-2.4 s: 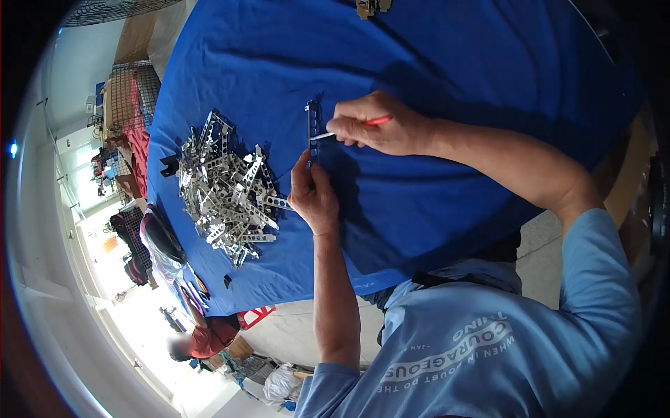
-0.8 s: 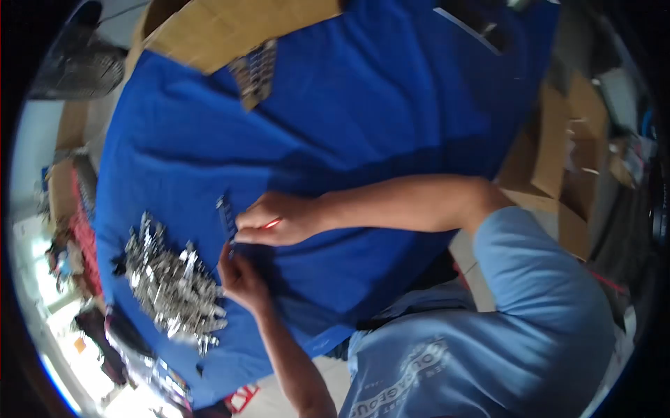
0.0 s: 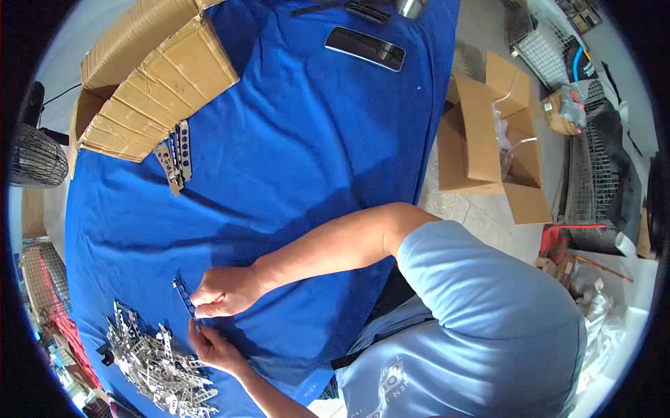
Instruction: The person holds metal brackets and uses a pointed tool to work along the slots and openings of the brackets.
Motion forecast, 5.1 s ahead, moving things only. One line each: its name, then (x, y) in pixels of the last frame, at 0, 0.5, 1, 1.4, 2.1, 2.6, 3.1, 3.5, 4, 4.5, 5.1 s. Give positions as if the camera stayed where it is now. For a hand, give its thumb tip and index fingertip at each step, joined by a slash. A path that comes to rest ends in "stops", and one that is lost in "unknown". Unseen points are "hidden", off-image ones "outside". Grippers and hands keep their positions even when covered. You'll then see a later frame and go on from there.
perforated metal bracket: (185, 299) (186, 298) (187, 298) (186, 298) (185, 298) (185, 297) (189, 300) (161, 290) (176, 163) stops
left hand: (199, 327)/(191, 319) (197, 325)/(188, 317) (199, 326)/(191, 318) (199, 328)/(189, 318) (199, 326)/(188, 318) (198, 326)/(189, 318) (203, 328)/(193, 319) (169, 311)/(164, 304) (165, 187)/(157, 181) (156, 330)/(152, 325) (159, 353)/(157, 349)
right hand: (202, 320)/(214, 309) (202, 325)/(213, 316) (198, 319)/(212, 309) (197, 317)/(211, 308) (201, 321)/(213, 310) (202, 321)/(214, 310) (202, 322)/(208, 315) (186, 298)/(207, 301) (197, 308)/(214, 301) (189, 302)/(209, 304) (188, 301)/(209, 303)

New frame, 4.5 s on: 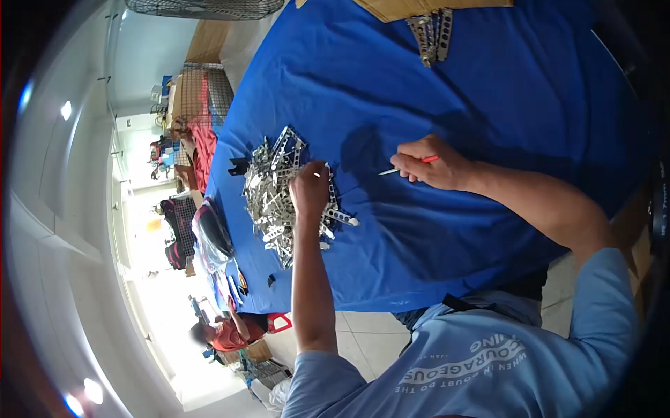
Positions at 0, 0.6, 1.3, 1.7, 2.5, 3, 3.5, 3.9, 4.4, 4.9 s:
perforated metal bracket: hidden (308, 189) (347, 178) (373, 171) (377, 180) (377, 180) (377, 180) (377, 180) (375, 173) (375, 171)
left hand: (322, 167)/(321, 161) (308, 187)/(307, 183) (349, 177)/(354, 172) (368, 176)/(372, 176) (345, 336)/(365, 350) outside outside (355, 203)/(336, 190) (368, 194)/(367, 187) (367, 197)/(365, 184)

